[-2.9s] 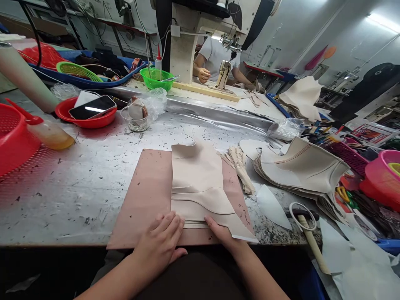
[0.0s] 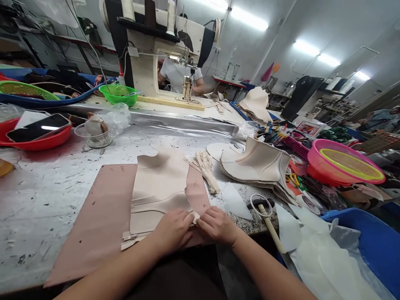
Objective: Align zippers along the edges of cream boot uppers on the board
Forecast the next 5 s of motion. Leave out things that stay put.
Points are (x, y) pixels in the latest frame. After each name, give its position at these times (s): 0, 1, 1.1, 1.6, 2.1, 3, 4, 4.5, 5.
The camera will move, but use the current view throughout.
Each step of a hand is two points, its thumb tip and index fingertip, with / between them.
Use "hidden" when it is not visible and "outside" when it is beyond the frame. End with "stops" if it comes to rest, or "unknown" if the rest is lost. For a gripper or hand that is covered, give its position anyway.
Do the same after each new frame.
cream boot upper: (159, 193) (161, 196) (159, 192) (123, 197) (133, 229) (140, 208) (150, 234) (148, 238) (148, 237)
cream zipper: (153, 235) (151, 235) (164, 233) (117, 243) (110, 198) (125, 189) (118, 254) (118, 251) (119, 251)
left hand: (189, 229)/(190, 225) (190, 243)/(199, 220) (167, 232)/(167, 204) (95, 219)/(99, 213) (64, 221)/(74, 215) (101, 209)/(103, 205) (118, 246)/(105, 257) (99, 290)/(118, 283) (102, 290)/(122, 269)
right hand: (198, 222)/(198, 226) (224, 245)/(221, 261) (209, 216)/(205, 226) (139, 180)/(145, 187) unknown

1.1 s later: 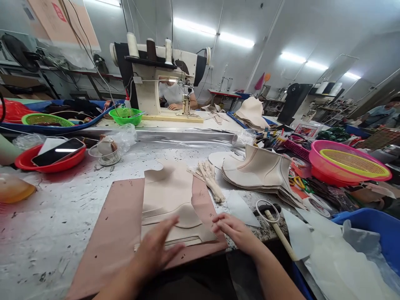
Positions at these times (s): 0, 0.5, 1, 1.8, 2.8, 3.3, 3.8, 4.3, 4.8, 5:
cream boot upper: (169, 203) (138, 208) (150, 234) (151, 220) (162, 245) (160, 250) (160, 248) (158, 247) (159, 245) (161, 245)
cream zipper: (175, 242) (136, 249) (131, 208) (138, 202) (133, 265) stops
left hand: (178, 241)/(176, 213) (113, 231)/(115, 225) (94, 230)/(100, 225) (117, 222)/(119, 218) (133, 258)/(122, 269) outside/(134, 296) outside/(138, 281) outside/(133, 282) (118, 295)/(134, 282) (123, 288)/(135, 282)
right hand: (217, 223)/(214, 235) (151, 192)/(156, 198) unknown

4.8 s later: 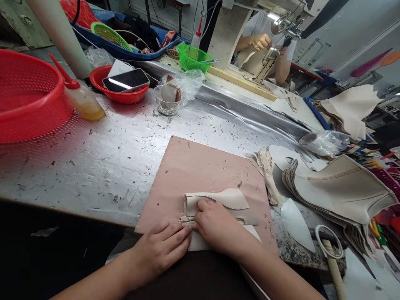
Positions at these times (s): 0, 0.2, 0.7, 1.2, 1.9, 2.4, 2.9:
cream boot upper: (216, 215) (216, 216) (213, 222) (220, 223) (230, 220) (238, 222) (235, 220)
cream zipper: (190, 219) (190, 219) (199, 217) (210, 218) (208, 215) stops
left hand: (182, 245)/(193, 238) (185, 240)/(191, 237) (189, 236)/(198, 227) (196, 241)/(209, 229) (220, 239)/(231, 227) (231, 243)/(236, 227) (237, 253)/(243, 224)
right hand: (195, 221)/(198, 225) (195, 224)/(201, 224) (209, 220)/(211, 219) (228, 237)/(233, 226) (240, 219)/(240, 219) (257, 222)/(260, 224) (258, 218)/(259, 221)

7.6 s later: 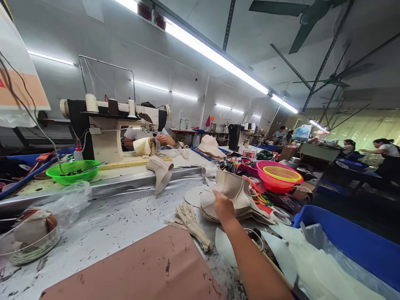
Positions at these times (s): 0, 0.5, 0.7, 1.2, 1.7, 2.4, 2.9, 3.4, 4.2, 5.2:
cream boot upper: (234, 194) (203, 224) (186, 240) (124, 299) outside outside (98, 297) stops
white half-round toe stiffener: (223, 246) (223, 246) (232, 246) outside outside outside outside stops
cream zipper: hidden hidden hidden hidden hidden hidden hidden hidden (200, 267) outside

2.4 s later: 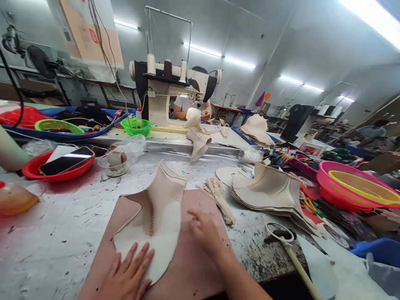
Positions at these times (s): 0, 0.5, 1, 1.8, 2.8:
cream boot upper: (155, 217) (145, 208) stops
white half-round toe stiffener: (149, 252) (137, 241) stops
cream zipper: hidden hidden hidden (218, 224) (196, 274)
left hand: (147, 277)/(155, 251) (175, 233)/(177, 232) (215, 218)/(213, 221) (208, 242)/(209, 246) (185, 277)/(186, 280)
right hand: (190, 222)/(187, 211) (215, 209)/(209, 209) (221, 222)/(215, 221) (220, 203)/(217, 198) (210, 290)/(197, 278)

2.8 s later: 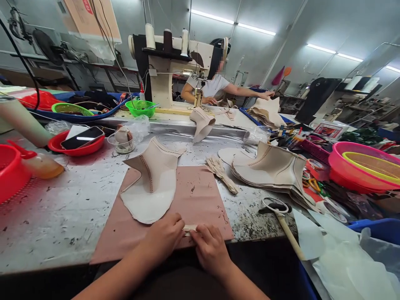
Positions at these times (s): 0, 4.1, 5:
cream boot upper: (152, 179) (177, 206) (178, 201)
cream zipper: (189, 228) (156, 242) (169, 240)
left hand: (180, 229)/(181, 232) (138, 259)/(148, 244) (149, 260)/(151, 248)
right hand: (200, 239)/(190, 231) (165, 228)/(169, 245) (185, 225)/(190, 215)

